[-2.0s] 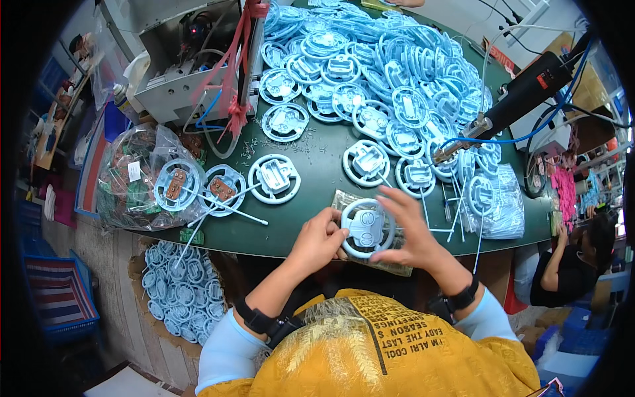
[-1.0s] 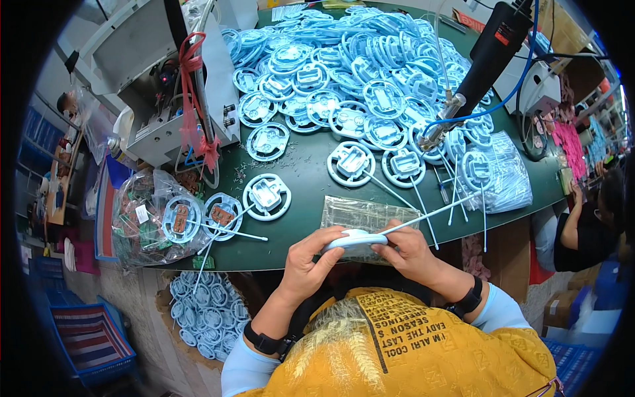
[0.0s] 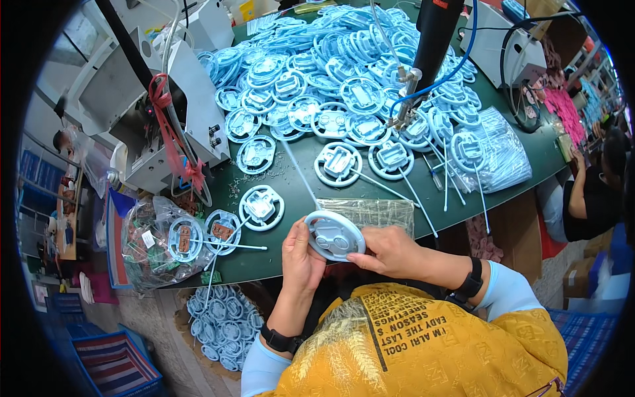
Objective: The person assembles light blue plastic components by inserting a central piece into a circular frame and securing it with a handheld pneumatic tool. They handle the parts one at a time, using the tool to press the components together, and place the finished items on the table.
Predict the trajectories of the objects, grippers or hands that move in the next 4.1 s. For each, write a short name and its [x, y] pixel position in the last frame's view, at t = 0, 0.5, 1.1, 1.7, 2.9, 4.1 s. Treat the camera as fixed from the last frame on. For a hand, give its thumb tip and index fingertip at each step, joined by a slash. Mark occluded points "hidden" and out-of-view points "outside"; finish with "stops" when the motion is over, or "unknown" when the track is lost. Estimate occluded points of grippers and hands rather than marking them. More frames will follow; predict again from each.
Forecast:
light blue steering-wheel front cover: [334, 237] [336, 244] [331, 247] [335, 240] [353, 263] [344, 240]
light blue wheel back with circuit board and antenna: [337, 229] [339, 237] [339, 246] [335, 233] [352, 258] [353, 240]
left hand: [301, 225]/[313, 216] [303, 229]/[315, 220] [313, 222]/[330, 219] [326, 240]/[327, 226] [349, 267]/[348, 251] [340, 251]/[340, 237]
right hand: [348, 262]/[359, 249] [349, 259]/[358, 250] [351, 238]/[340, 225] [349, 242]/[345, 227] [363, 266]/[356, 247] [366, 261]/[351, 223]

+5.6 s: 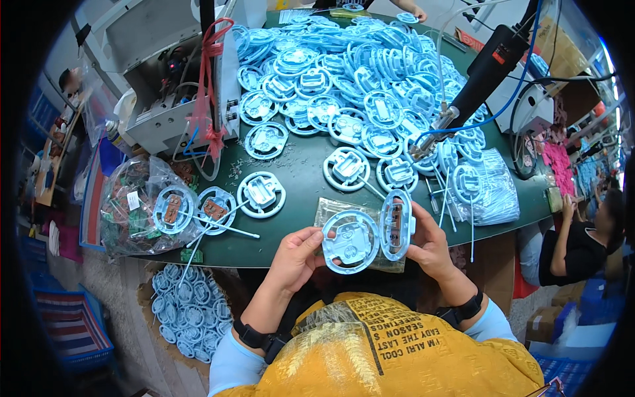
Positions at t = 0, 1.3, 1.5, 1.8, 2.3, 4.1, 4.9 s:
light blue steering-wheel front cover: [350, 241] [341, 240] [339, 239] [336, 239] [343, 242] [347, 247] [346, 240]
light blue wheel back with circuit board and antenna: [396, 225] [412, 209] [426, 207] [414, 217] [371, 224] stops
left hand: [318, 231]/[332, 234] [304, 231]/[320, 234] [303, 230]/[319, 234] [300, 232]/[315, 233] [309, 235]/[321, 238] [342, 263]/[344, 244] [322, 236]/[325, 228]
right hand: [396, 251]/[404, 200] [418, 230]/[418, 186] [432, 230]/[430, 178] [420, 236]/[415, 192] [357, 243]/[356, 223] [345, 255]/[352, 250] [349, 242]/[360, 233]

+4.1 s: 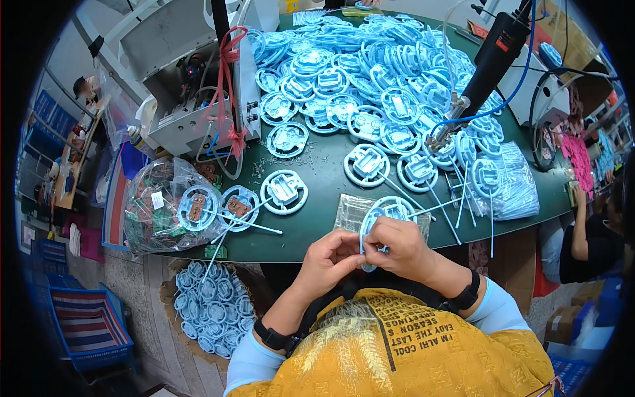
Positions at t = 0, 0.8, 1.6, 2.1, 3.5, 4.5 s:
light blue steering-wheel front cover: [367, 241] [366, 234] [358, 227] [353, 229] [349, 222] [347, 213]
left hand: [362, 256]/[364, 238] [342, 230]/[346, 223] [334, 213]/[331, 211] [331, 212]/[328, 214] [323, 206]/[329, 202] [326, 192]/[329, 198]
right hand: [365, 248]/[371, 243] [369, 236]/[379, 226] [356, 241]/[364, 227] [356, 246]/[359, 231] [357, 230]/[358, 217] [353, 206]/[354, 207]

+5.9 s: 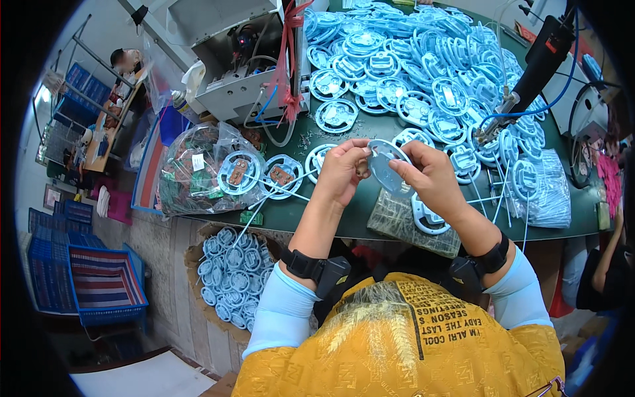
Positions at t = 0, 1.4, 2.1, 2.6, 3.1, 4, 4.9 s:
light blue steering-wheel front cover: [390, 167] [405, 136] [407, 158] [361, 96] [338, 82] [357, 87] [364, 104]
left hand: [368, 151]/[371, 143] [346, 160]/[361, 158] [360, 145]/[375, 141] [342, 92]/[348, 88] [319, 83]/[329, 78] [342, 80]/[339, 73] [354, 95]/[347, 88]
right hand: [393, 164]/[398, 162] [433, 129]/[421, 135] [429, 139]/[418, 147] [381, 220]/[378, 188] [357, 224]/[352, 200] [352, 242]/[355, 210] [328, 240]/[339, 216]

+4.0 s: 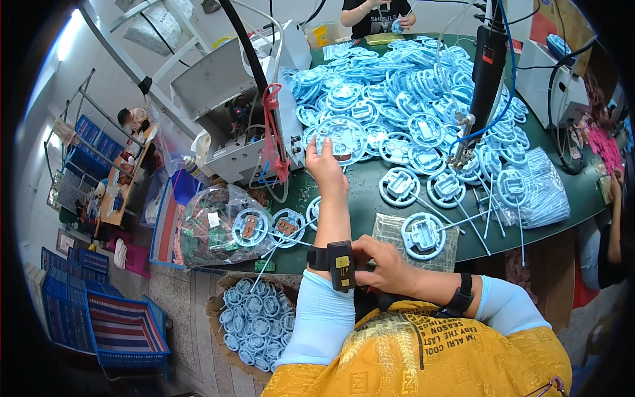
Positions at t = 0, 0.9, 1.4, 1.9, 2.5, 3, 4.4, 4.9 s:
light blue steering-wheel front cover: [339, 141] [348, 155] [370, 183] [370, 222] [384, 238] [387, 224] [342, 213] [338, 208]
light blue steering-wheel front cover: [328, 168] [328, 168] [328, 168] [328, 168] [328, 168] [328, 168] [345, 150] [350, 186]
left hand: [325, 138]/[322, 131] [338, 149]/[331, 143] [359, 177]/[356, 166] [381, 229]/[375, 207] [382, 237]/[383, 216] [379, 226]/[378, 211] [341, 220]/[324, 197] [350, 202]/[349, 196]
right hand: [349, 276]/[347, 249] [326, 276]/[332, 256] [355, 252]/[356, 243] [378, 214]/[383, 207] [392, 203]/[396, 200] [418, 224]/[421, 219] [357, 145]/[360, 143] [383, 207]/[382, 171]

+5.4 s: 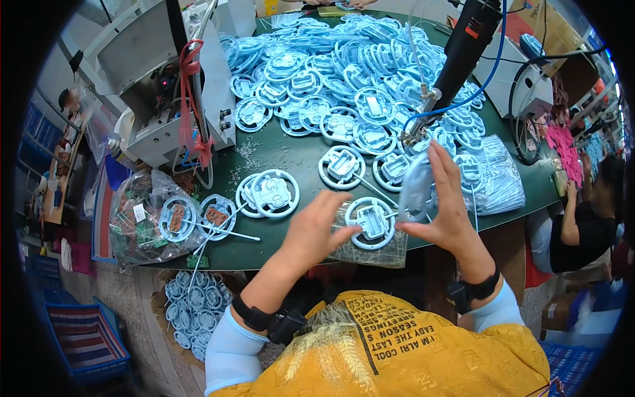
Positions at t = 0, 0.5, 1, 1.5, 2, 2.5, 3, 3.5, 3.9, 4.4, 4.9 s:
light blue wheel back with circuit board and antenna: [370, 222] [352, 211] [346, 231] [337, 225] [333, 233] [333, 233] [333, 233] [333, 233] [337, 231] [339, 224] [338, 227]
light blue steering-wheel front cover: [416, 188] [472, 209] [375, 229] [346, 225] [341, 218] [325, 215] [325, 228] [342, 209] [343, 217] [349, 218] [346, 222]
left hand: [358, 231]/[353, 193] [343, 230]/[361, 220] [331, 212]/[340, 219] [323, 228]/[320, 215] [328, 238]/[332, 237] [313, 214]/[312, 217] [300, 212]/[293, 215] [301, 223]/[298, 213] [331, 229]/[331, 216] [334, 225]/[336, 212] [330, 223]/[337, 208]
right hand: [400, 226]/[429, 149] [431, 234]/[497, 188] [371, 262]/[377, 197] [351, 253]/[345, 195] [346, 251]/[340, 184] [328, 258]/[323, 186] [337, 249]/[332, 226] [370, 221]/[349, 201] [365, 242]/[354, 196] [367, 248]/[344, 190] [368, 253]/[336, 200]

